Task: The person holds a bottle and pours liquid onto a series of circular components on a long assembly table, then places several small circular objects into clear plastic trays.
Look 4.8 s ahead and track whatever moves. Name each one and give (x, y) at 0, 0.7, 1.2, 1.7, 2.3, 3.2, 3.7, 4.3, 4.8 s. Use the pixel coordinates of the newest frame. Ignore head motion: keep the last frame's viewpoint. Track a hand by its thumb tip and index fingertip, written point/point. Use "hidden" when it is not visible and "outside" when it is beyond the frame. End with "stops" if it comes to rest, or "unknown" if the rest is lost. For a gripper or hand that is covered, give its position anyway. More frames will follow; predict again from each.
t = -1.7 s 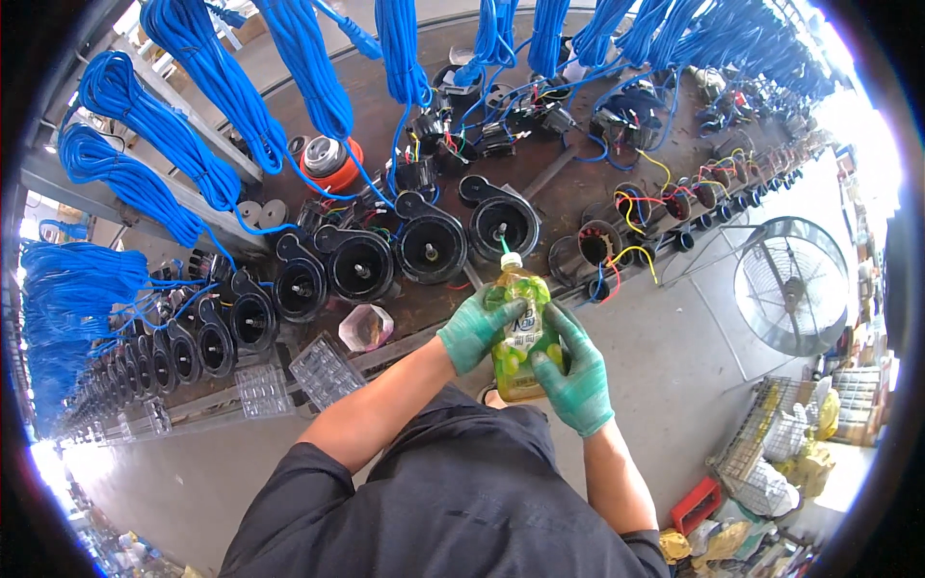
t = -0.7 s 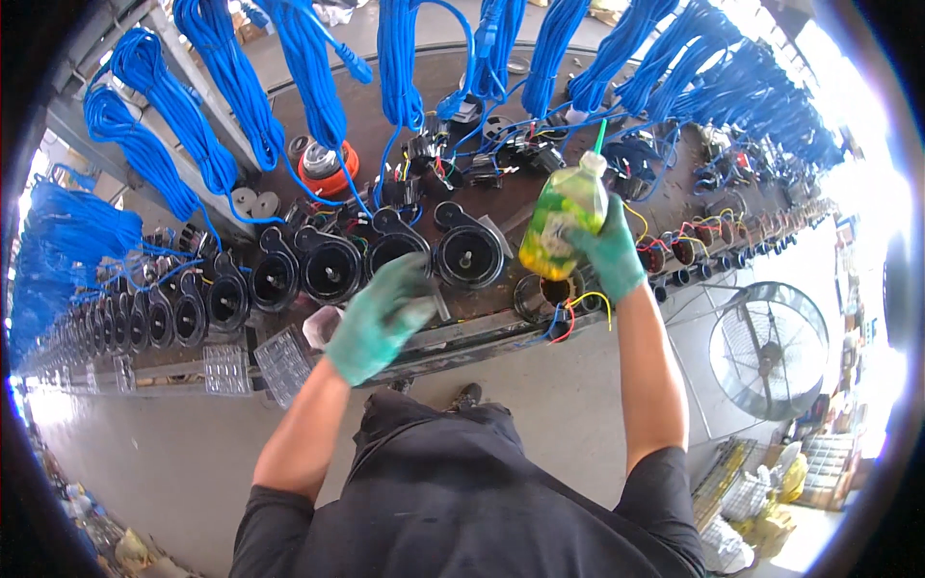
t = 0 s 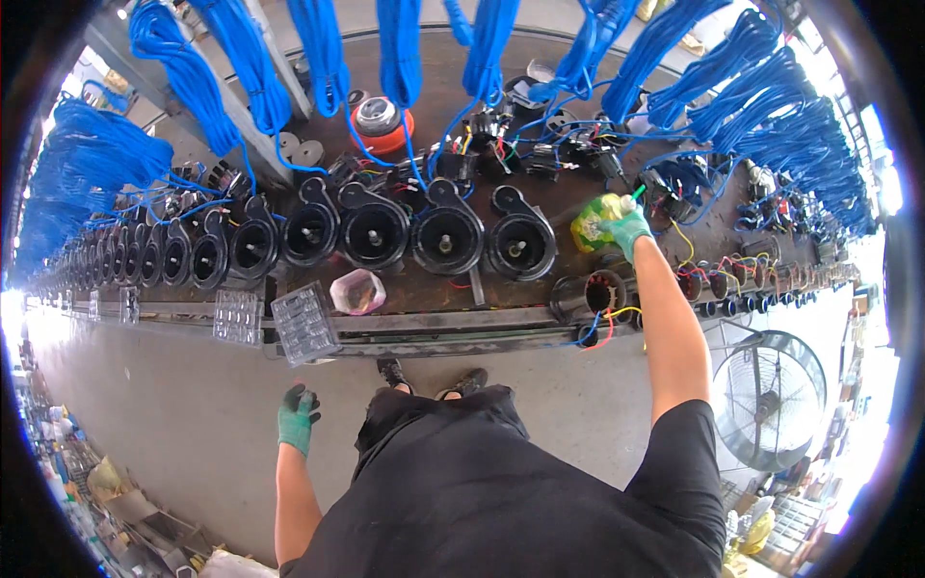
clear plastic tray of dark parts: (305, 324) (305, 324) (305, 324) (321, 318) (313, 325) (309, 315) (311, 311) stops
left hand: (309, 393)/(304, 384) (294, 349)/(295, 349) (292, 348)/(295, 344) (320, 347)/(318, 339) (315, 357)/(320, 346) (322, 348)/(330, 344) (325, 349)/(332, 339) (324, 340)/(327, 339) (324, 329)/(325, 326)
right hand: (593, 221)/(622, 201) (406, 353)/(406, 335) (371, 359)/(371, 342) (363, 337)/(367, 317) (354, 349)/(363, 320) (323, 360)/(333, 348) (330, 353)/(335, 348) (325, 346)/(329, 334) (311, 335)/(322, 331)

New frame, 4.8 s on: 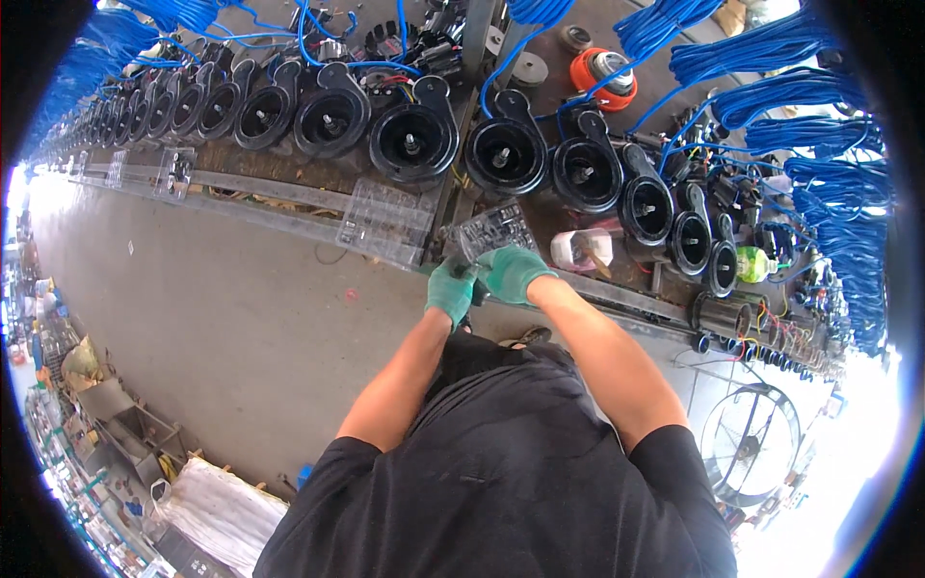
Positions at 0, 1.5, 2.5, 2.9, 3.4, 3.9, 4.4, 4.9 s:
clear plastic tray of dark parts: (494, 238) (497, 245) (500, 246) (498, 243) (487, 248) (480, 246) (477, 246) (485, 245)
small ring seal: hidden hidden hidden hidden (561, 303) (718, 269) (711, 264) hidden
left hand: (477, 264)/(477, 260) (490, 265)/(498, 272) (493, 271)/(500, 273) (490, 270)/(498, 269) (484, 268)/(490, 271) (474, 265)/(480, 264) (469, 262)/(475, 263) (480, 266)/(484, 267)
right hand: (479, 272)/(484, 268) (513, 309)/(502, 285) (504, 294)/(518, 276) (502, 295)/(510, 277) (562, 308)/(561, 301) (725, 268)/(717, 268) (718, 261)/(719, 252) (711, 266)/(712, 263)

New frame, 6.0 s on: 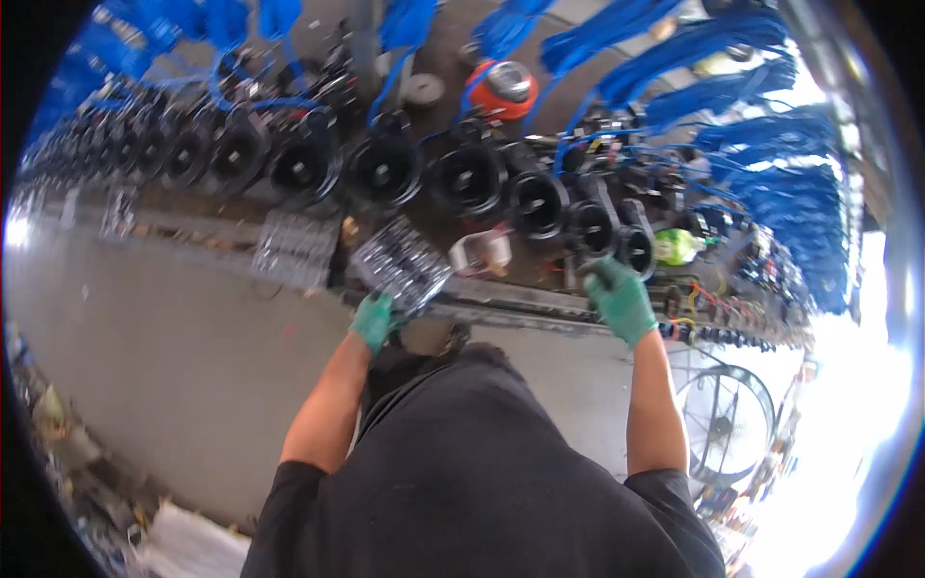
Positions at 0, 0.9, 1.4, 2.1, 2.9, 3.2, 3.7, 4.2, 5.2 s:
small ring seal: hidden hidden hidden hidden (494, 287) (595, 241) (586, 228) (579, 228) hidden
left hand: (395, 286)/(401, 288) (403, 286)/(410, 286) (403, 287)/(408, 289) (401, 286)/(410, 288) (393, 291)/(402, 289) (394, 287)/(400, 287) (371, 299)/(369, 291) (552, 268)/(568, 212) (603, 248)/(601, 205)
right hand: (587, 280)/(584, 272) (414, 306)/(419, 301) (417, 307)/(418, 290) (409, 302)/(421, 286) (490, 294)/(498, 280) (594, 238)/(595, 234) (593, 224)/(586, 231) (587, 232)/(586, 221) (590, 232)/(590, 225)

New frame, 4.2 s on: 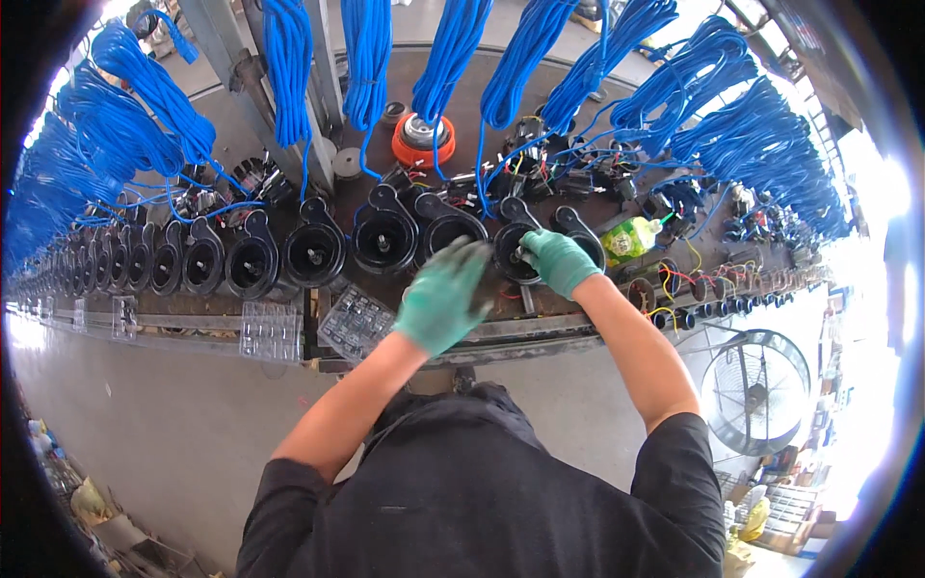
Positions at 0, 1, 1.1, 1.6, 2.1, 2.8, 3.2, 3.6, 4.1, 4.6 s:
green plastic bottle with nozzle: (630, 238) (630, 238) (630, 238) (630, 238) (630, 238) (622, 234) (664, 237) (566, 348) stops
left hand: (488, 302)/(485, 245) (548, 265)/(536, 223) (539, 265)/(527, 214) (575, 481)/(572, 430) (593, 493)/(587, 458) (504, 423)/(470, 407) (348, 405)/(341, 408) (332, 436)/(332, 439) stops
right hand: (530, 255)/(527, 244) (533, 253)/(532, 246) (540, 250)/(538, 235) (614, 312)/(614, 302) (641, 241)/(655, 230) (619, 236)/(639, 218) (674, 235)/(695, 214) (562, 328)/(563, 293) (546, 318)/(541, 297) (549, 321)/(546, 294)

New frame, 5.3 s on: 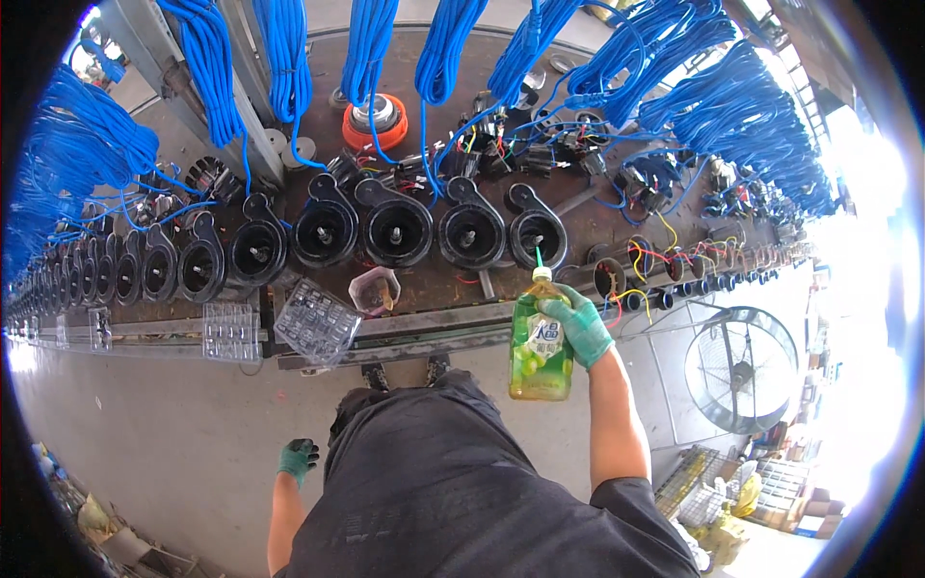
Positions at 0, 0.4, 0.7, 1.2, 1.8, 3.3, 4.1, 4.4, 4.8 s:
green plastic bottle with nozzle: (542, 340) (546, 341) (611, 244) (571, 161) (574, 162) hidden hidden hidden hidden
left hand: (310, 440)/(311, 440) (314, 450)/(317, 450) (313, 454)/(315, 455) (333, 515)/(336, 514) (334, 518)/(338, 516) (224, 519)/(229, 518) (148, 498)/(152, 498) (117, 488)/(120, 487) (79, 462)/(81, 462)
right hand: (543, 303)/(541, 286) (551, 310)/(554, 281) (628, 222)/(642, 196) (576, 143)/(587, 135) (605, 153)/(604, 143) (99, 411)/(96, 403) (58, 344)/(60, 339) (60, 314)/(65, 308) (55, 317)/(58, 314)

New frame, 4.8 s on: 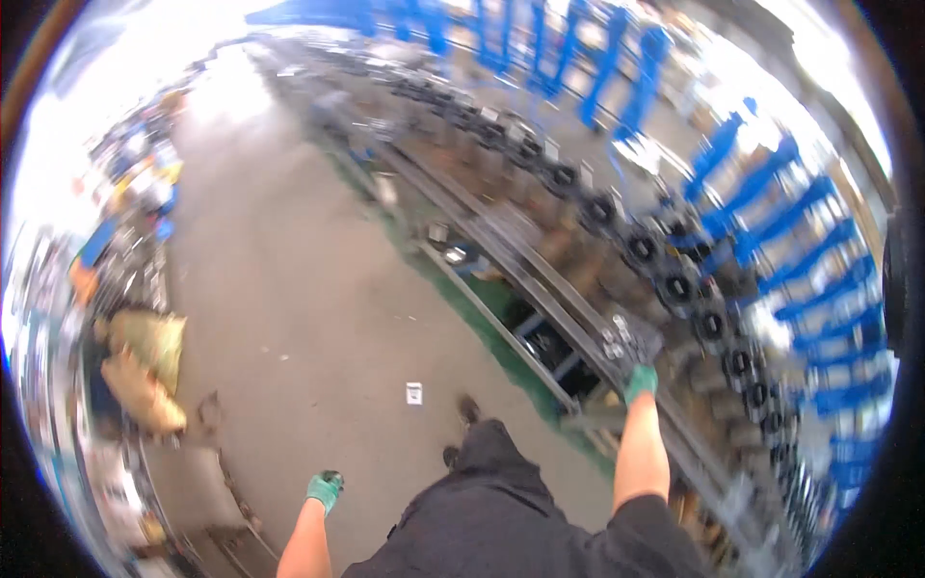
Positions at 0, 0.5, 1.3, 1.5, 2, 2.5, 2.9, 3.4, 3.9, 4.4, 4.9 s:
clear plastic tray: (630, 344) (578, 290) (349, 122) (352, 108) (369, 103) (361, 92) (359, 90) (368, 111) (362, 119) (328, 110) (273, 88)
clear plastic tray with ring seals: (379, 130) (379, 130) (379, 130) (379, 130) (379, 130) (379, 130) (379, 130) (379, 130) (381, 129) (341, 115) (275, 100)
left hand: (339, 475)/(341, 475) (320, 395)/(322, 396) (364, 178)/(376, 174) (365, 163)/(379, 158) (368, 143)/(377, 148) (370, 145)/(376, 148) (368, 152)/(375, 159) (368, 141)/(369, 139) (381, 135)/(384, 150) (343, 126)/(358, 131) (274, 116)/(293, 116)
right hand: (634, 359)/(631, 354) (591, 361)/(605, 336) (405, 184)/(420, 171) (401, 155)/(414, 143) (403, 135)/(404, 138) (406, 128)/(408, 133) (406, 134)/(407, 138) (411, 161)/(417, 159) (398, 162)/(405, 156) (372, 150)/(374, 147) (314, 112)/(308, 111)

